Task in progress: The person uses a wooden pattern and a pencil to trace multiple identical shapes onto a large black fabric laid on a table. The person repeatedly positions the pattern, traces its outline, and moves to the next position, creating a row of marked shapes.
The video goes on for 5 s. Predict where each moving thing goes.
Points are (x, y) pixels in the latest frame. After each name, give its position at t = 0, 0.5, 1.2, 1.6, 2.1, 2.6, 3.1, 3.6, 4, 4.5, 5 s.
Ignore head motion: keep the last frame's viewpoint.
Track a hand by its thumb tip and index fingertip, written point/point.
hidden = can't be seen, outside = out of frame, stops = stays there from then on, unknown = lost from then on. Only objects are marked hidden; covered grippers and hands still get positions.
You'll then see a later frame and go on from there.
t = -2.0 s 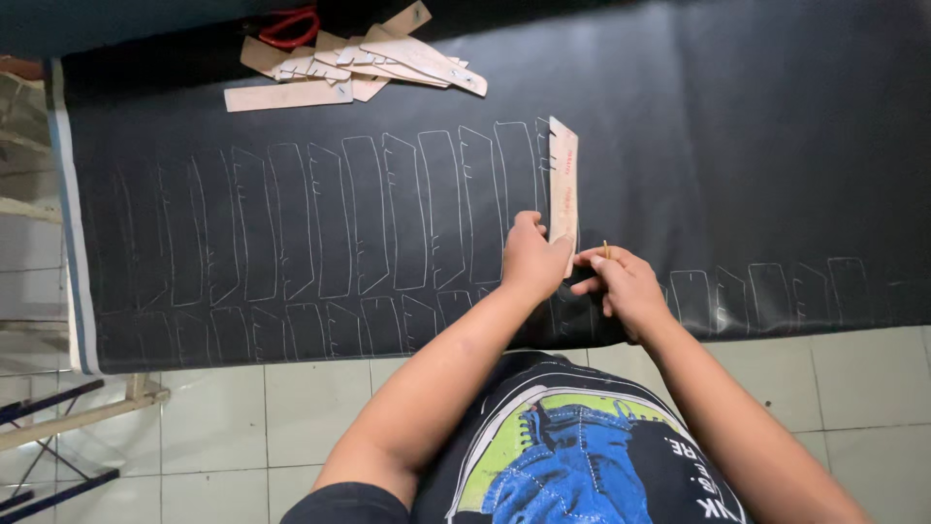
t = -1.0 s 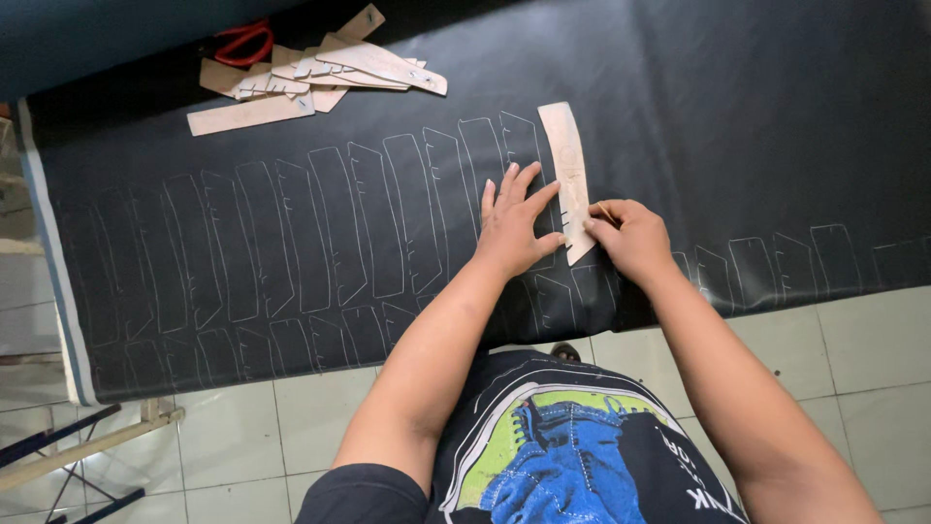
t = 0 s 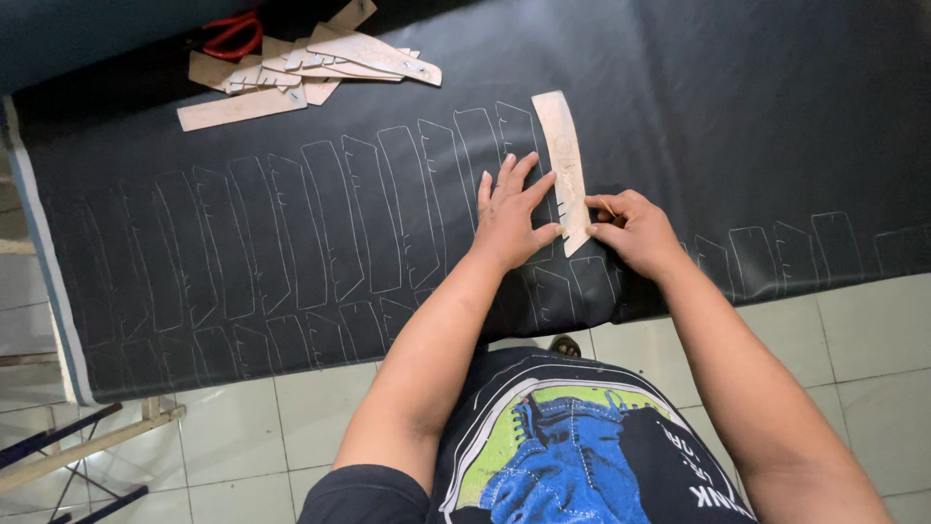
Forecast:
notched wooden pattern piece: (564, 172) (580, 174) (580, 173) (571, 152) (571, 139) (567, 137) (568, 131) (570, 135) (573, 142) (571, 147) (565, 147)
thin yellow pencil: (610, 210) (620, 213) (620, 210) (572, 166) (561, 174) (538, 67) (572, 56) (601, 176) (603, 210) (581, 231) (577, 212)
left hand: (558, 233)/(553, 175) (570, 235)/(567, 176) (570, 236)/(579, 197) (595, 228)/(576, 184) (594, 222)/(588, 215) (584, 192)/(581, 186) (584, 187)/(582, 176) (581, 203)/(579, 161) (576, 209)/(575, 161) (563, 192)/(575, 168) (554, 181)/(568, 175)
right hand: (591, 230)/(589, 200) (603, 233)/(600, 203) (603, 230)/(602, 203) (578, 158)/(576, 156) (555, 165)/(562, 165) (538, 59)/(540, 56) (570, 46)/(572, 42) (606, 179)/(606, 172) (608, 216)/(609, 208) (585, 240)/(582, 233) (582, 216)/(582, 210)

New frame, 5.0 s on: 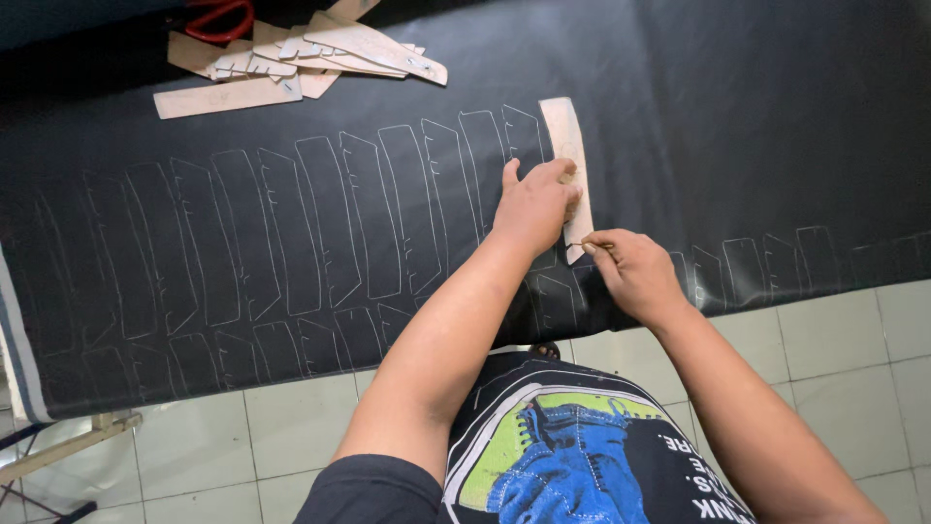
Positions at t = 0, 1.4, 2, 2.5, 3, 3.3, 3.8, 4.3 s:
notched wooden pattern piece: (573, 178) (566, 174) (577, 164) (635, 155) (642, 188) (629, 185) (635, 171) (630, 157)
thin yellow pencil: (585, 243) (571, 210) hidden hidden hidden hidden hidden (661, 173)
left hand: (561, 210)/(575, 204) (560, 196)/(568, 194) (529, 210)/(535, 175) (548, 225)/(540, 191) (566, 225)/(555, 183) (606, 227)/(604, 181) (598, 209)/(599, 172) (620, 206)/(613, 158)
right hand: (590, 248)/(589, 241) (574, 213)/(575, 208) (571, 218)/(611, 178) (701, 189)/(698, 176) (639, 252)/(661, 202) (625, 229)/(658, 187) (648, 182)/(651, 186) (648, 179)/(648, 170)

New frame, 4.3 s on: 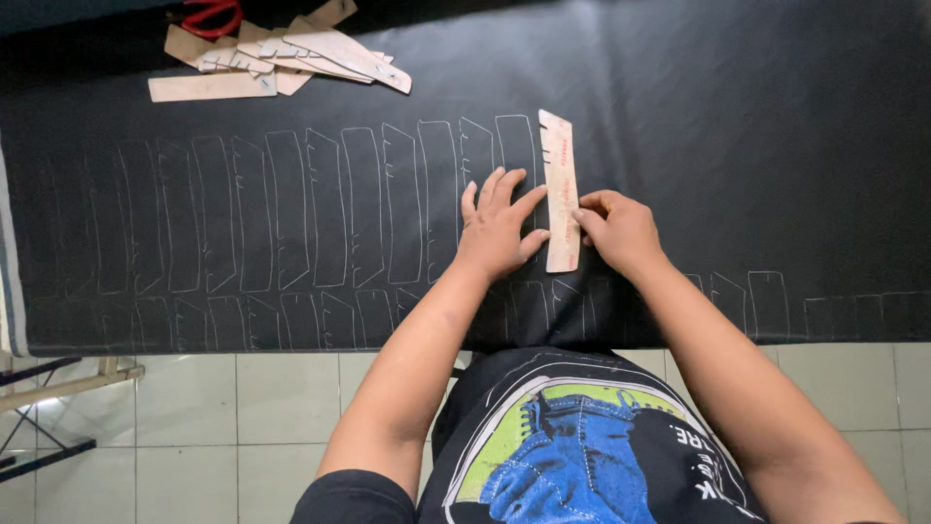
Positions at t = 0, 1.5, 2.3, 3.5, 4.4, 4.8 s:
thin yellow pencil: (594, 210) (598, 229) (597, 225) (546, 177) (554, 138) (555, 115)
left hand: (544, 237)/(542, 190) (546, 243)/(545, 192) (546, 241)/(547, 190) (589, 245)/(577, 216) (592, 224)/(563, 194) (589, 226)/(565, 200)
right hand: (578, 214)/(583, 205) (578, 257)/(579, 208) (577, 257)/(579, 209) (543, 178)/(548, 177) (554, 135)/(559, 133) (554, 114)/(557, 111)

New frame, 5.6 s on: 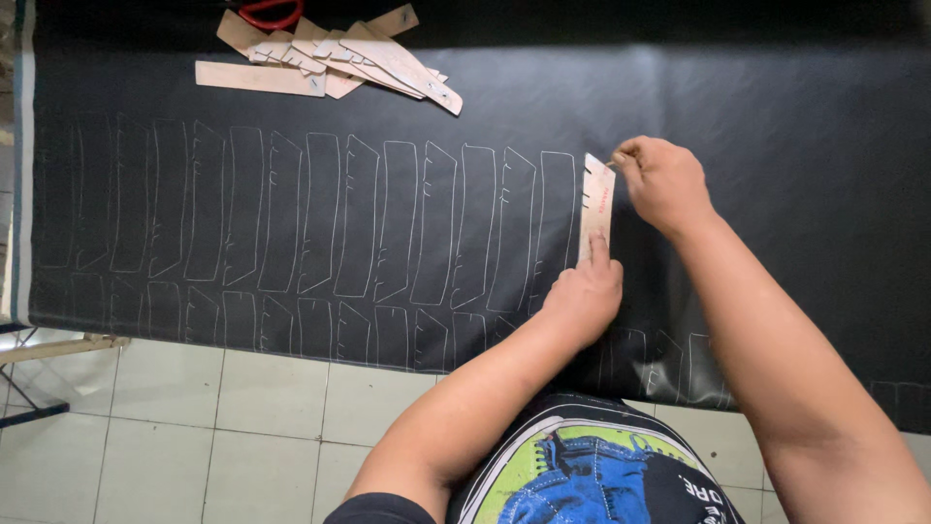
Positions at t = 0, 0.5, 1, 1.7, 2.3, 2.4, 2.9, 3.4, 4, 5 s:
notched wooden pattern piece: (596, 224) (599, 229) (597, 240) (597, 238) (608, 245) (613, 246) (616, 232) (612, 228) (612, 219) (658, 282)
thin yellow pencil: (615, 160) (621, 237) (608, 325) (590, 295) hidden hidden hidden hidden hidden hidden
left hand: (612, 281)/(604, 275) (589, 278)/(599, 258) (585, 294)/(600, 240) (581, 252)/(594, 250) (587, 259)/(603, 249) (609, 269)/(610, 253) (624, 281)/(612, 247) (620, 277)/(624, 238) (622, 279)/(626, 237) (646, 279)/(650, 266)
right hand: (618, 155)/(621, 152) (626, 242)/(627, 233) (614, 337)/(614, 327) (589, 303)/(591, 294) (900, 310)/(923, 295) outside outside outside (785, 231)/(803, 197) (686, 307)/(672, 310)

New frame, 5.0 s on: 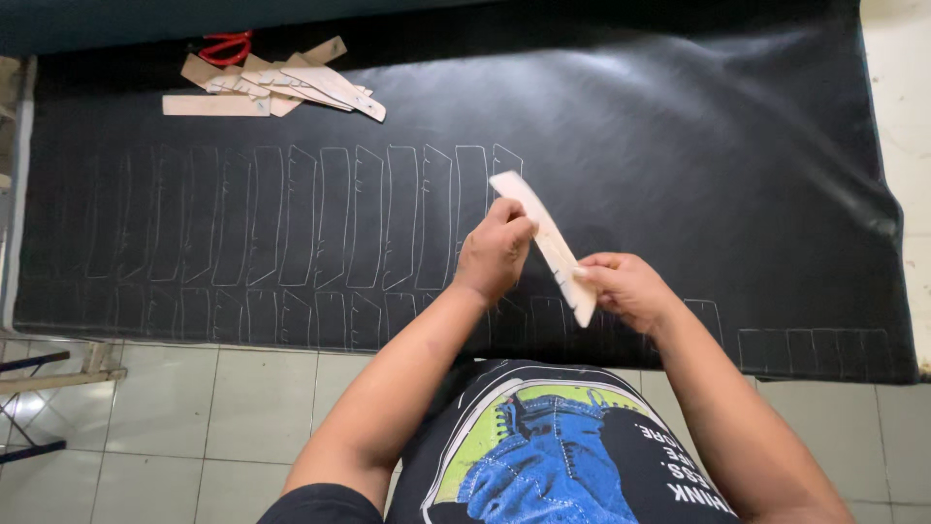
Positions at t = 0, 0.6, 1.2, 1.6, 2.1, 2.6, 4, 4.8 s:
notched wooden pattern piece: (548, 243) (541, 213) stops
thin yellow pencil: hidden (568, 255) (573, 264) (572, 264) (572, 264) (572, 263) (552, 203) (531, 195)
left hand: (530, 237)/(532, 226) (524, 265)/(528, 223) (526, 267)/(530, 226) (527, 268)/(529, 227) (527, 269)/(530, 229) (527, 267)/(531, 227) (558, 276)/(538, 237) (561, 263)/(550, 237)
right hand: (580, 266)/(573, 273) (552, 265)/(557, 242) (556, 280)/(557, 246) (556, 282)/(555, 248) (556, 282)/(557, 249) (555, 280)/(556, 248) (553, 207)/(556, 206) (525, 192)/(533, 191)

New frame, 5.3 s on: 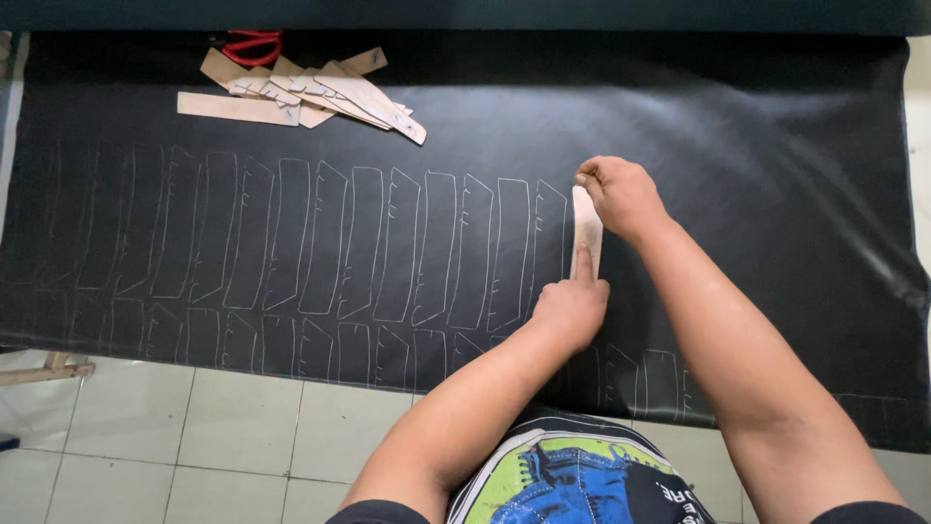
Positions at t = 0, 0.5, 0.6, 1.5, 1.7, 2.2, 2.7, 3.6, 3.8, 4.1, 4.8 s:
notched wooden pattern piece: (588, 245) (588, 247) (587, 247) (590, 261) (589, 261) (589, 260) (589, 258) (589, 257) (587, 259) (578, 255) (629, 265)
thin yellow pencil: (580, 179) (608, 181) (609, 183) (604, 328) (588, 337) (582, 333) (584, 312) (621, 292) (635, 303) (620, 314) (659, 299)
left hand: (591, 305)/(591, 297) (587, 305)/(592, 293) (585, 305)/(591, 288) (573, 320)/(587, 269) (574, 317)/(586, 270) (572, 289)/(583, 273) (570, 275)/(582, 274) (590, 301)/(584, 258) (578, 301)/(562, 257) (569, 289)/(545, 267) (608, 303)/(615, 247)
right hand: (580, 177)/(581, 173) (606, 176)/(609, 173) (609, 178)/(610, 175) (611, 336)/(611, 327) (592, 347)/(591, 337) (583, 340)/(582, 331) (585, 316)/(586, 309) (617, 293)/(604, 298) (626, 305)/(609, 303) (612, 317)/(592, 309) (636, 302)/(630, 303)

